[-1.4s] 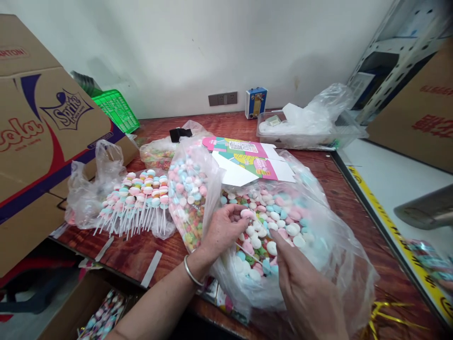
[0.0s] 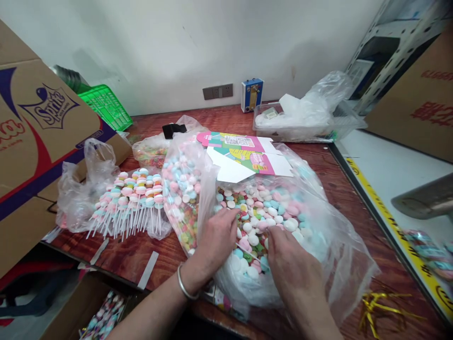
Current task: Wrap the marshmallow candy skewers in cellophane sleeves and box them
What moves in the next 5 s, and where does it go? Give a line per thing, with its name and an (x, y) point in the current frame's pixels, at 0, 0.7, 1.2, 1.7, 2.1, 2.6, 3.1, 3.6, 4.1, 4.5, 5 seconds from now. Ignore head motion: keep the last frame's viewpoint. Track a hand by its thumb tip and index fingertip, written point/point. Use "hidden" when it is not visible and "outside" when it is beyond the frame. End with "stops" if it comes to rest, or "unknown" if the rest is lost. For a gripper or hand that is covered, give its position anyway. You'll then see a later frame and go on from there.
marshmallow candy skewer: (263, 225) (256, 217) (261, 220) (253, 208) (250, 207) (254, 210) (246, 205) (251, 214) (256, 255) (261, 226) (249, 207)
left hand: (236, 221)/(245, 211) (242, 197)/(245, 198) (239, 208)/(239, 212) (237, 197)/(243, 195) (235, 198)/(243, 196) (231, 194)/(240, 192) (230, 195)/(239, 194) (241, 201)/(245, 197) (253, 250)/(251, 248) (233, 220)/(237, 214) (235, 206)/(237, 209)
right hand: (272, 238)/(269, 236) (264, 226)/(262, 229) (277, 231)/(272, 233) (264, 217)/(261, 218) (256, 211)/(255, 214) (261, 217)/(260, 222) (256, 212)/(251, 214) (259, 222)/(254, 225) (261, 276)/(252, 263) (260, 234)/(255, 240) (249, 220)/(246, 219)

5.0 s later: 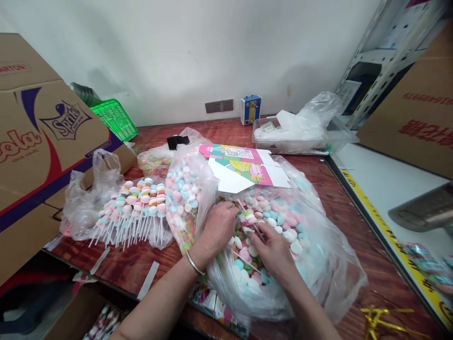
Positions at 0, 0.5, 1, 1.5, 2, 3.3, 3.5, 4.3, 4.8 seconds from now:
marshmallow candy skewer: (249, 216) (264, 219) (273, 228) (274, 232) (272, 251) (264, 240) (263, 241) (267, 245) (263, 246)
white and blue marshmallow: hidden hidden (260, 236) (249, 224) (249, 223) hidden hidden hidden hidden
left hand: (235, 215)/(238, 218) (234, 208)/(238, 203) (262, 226)/(259, 225) (257, 230)/(250, 219) (252, 229)/(252, 218) (237, 209)/(242, 209) (240, 207)/(241, 206) (241, 210)/(244, 206) (253, 231)/(254, 225)
right hand: (249, 230)/(247, 228) (256, 229)/(253, 226) (264, 242)/(261, 236) (279, 248)/(270, 238) (284, 271)/(279, 264) (272, 253)/(268, 261) (270, 253)/(267, 260) (276, 257)/(270, 260) (276, 263)/(268, 265)

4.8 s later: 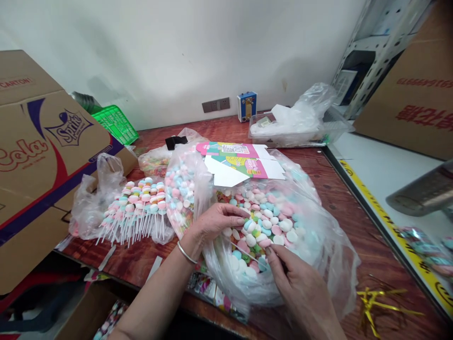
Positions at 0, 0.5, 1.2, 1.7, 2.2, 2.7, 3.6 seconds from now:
marshmallow candy skewer: (258, 235) (256, 237) (252, 239) (257, 206) (264, 204) (259, 205) (254, 231)
left hand: (247, 221)/(249, 216) (247, 214)/(255, 213) (246, 219)/(260, 227) (235, 205)/(242, 203) (240, 208)/(241, 204) (249, 221)/(248, 209) (244, 213)/(243, 203)
right hand: (270, 250)/(264, 254) (263, 258)/(257, 249) (255, 252)/(249, 245) (255, 217)/(253, 223) (249, 214)/(245, 211) (247, 215)/(246, 213) (264, 247)/(258, 249)

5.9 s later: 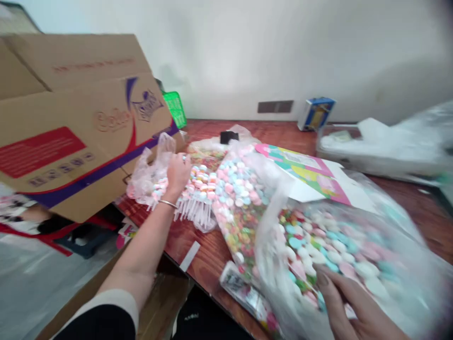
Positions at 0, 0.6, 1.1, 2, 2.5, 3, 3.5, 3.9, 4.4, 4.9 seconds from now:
marshmallow candy skewer: hidden (318, 285) (326, 283) (351, 268) (356, 275) (295, 223) (331, 241) (320, 244) (321, 264) (318, 261)
blue and pink marshmallow: hidden hidden hidden hidden hidden hidden (309, 248) (294, 236) (296, 236) (298, 243)
left hand: (189, 157)/(190, 160) (255, 216)/(260, 209) (335, 272)/(351, 280) (295, 255)/(303, 226) (268, 246)/(274, 233) (288, 238)/(292, 242) (310, 240)/(311, 240) (305, 245)/(298, 231) (309, 248)/(297, 229) (305, 253)/(304, 239)
right hand: (318, 282)/(312, 268) (325, 291)/(322, 296) (341, 305)/(333, 308) (350, 273)/(333, 274) (339, 273)/(327, 264) (306, 243)/(302, 247) (318, 248)/(310, 251) (338, 272)/(324, 247) (344, 315)/(330, 273) (345, 317)/(325, 274)

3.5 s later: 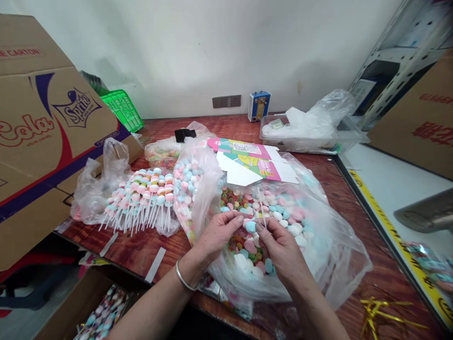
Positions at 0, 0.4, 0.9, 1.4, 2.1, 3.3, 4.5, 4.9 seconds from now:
marshmallow candy skewer: (263, 215) (257, 220) (260, 236) (259, 234) (255, 234) (258, 211) (262, 229) (262, 236)
blue and pink marshmallow: (250, 226) (240, 218) (242, 218) (245, 223) (251, 230) hidden hidden hidden
left hand: (248, 218)/(252, 218) (247, 224)/(244, 212) (250, 225)/(243, 211) (250, 230)/(249, 218) (256, 239)/(257, 224) (241, 200)/(245, 200) (263, 217)/(262, 221) (266, 232)/(264, 233)
right hand: (255, 224)/(252, 227) (269, 239)/(261, 221) (277, 272)/(267, 241) (277, 272)/(264, 243) (268, 263)/(260, 242) (270, 226)/(265, 226) (271, 248)/(262, 237) (263, 245)/(261, 258)

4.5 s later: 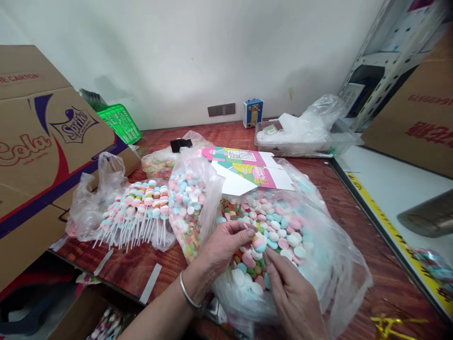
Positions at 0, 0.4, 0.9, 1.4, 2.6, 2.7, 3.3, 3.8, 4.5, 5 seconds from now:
marshmallow candy skewer: (258, 241) (258, 249) (238, 215) (233, 211) (249, 245) (250, 246) (250, 246) (247, 242) (255, 232) (260, 238)
pastel layered marshmallow: hidden hidden hidden (223, 218) (230, 213) (232, 213) (237, 216) (240, 217) hidden hidden
left hand: (256, 229)/(257, 233) (261, 246)/(261, 246) (219, 222)/(219, 223) (223, 219)/(226, 217) (235, 215)/(233, 208) (236, 216)/(234, 208) (240, 221)/(238, 210) (242, 223)/(244, 213) (228, 224)/(235, 209) (233, 211)/(237, 208)
right hand: (268, 262)/(259, 249) (259, 258)/(258, 274) (242, 225)/(240, 231) (238, 220)/(237, 224) (254, 261)/(248, 260) (254, 263)/(248, 260) (254, 262)/(250, 274) (245, 258)/(247, 274) (255, 245)/(251, 252) (267, 253)/(262, 258)

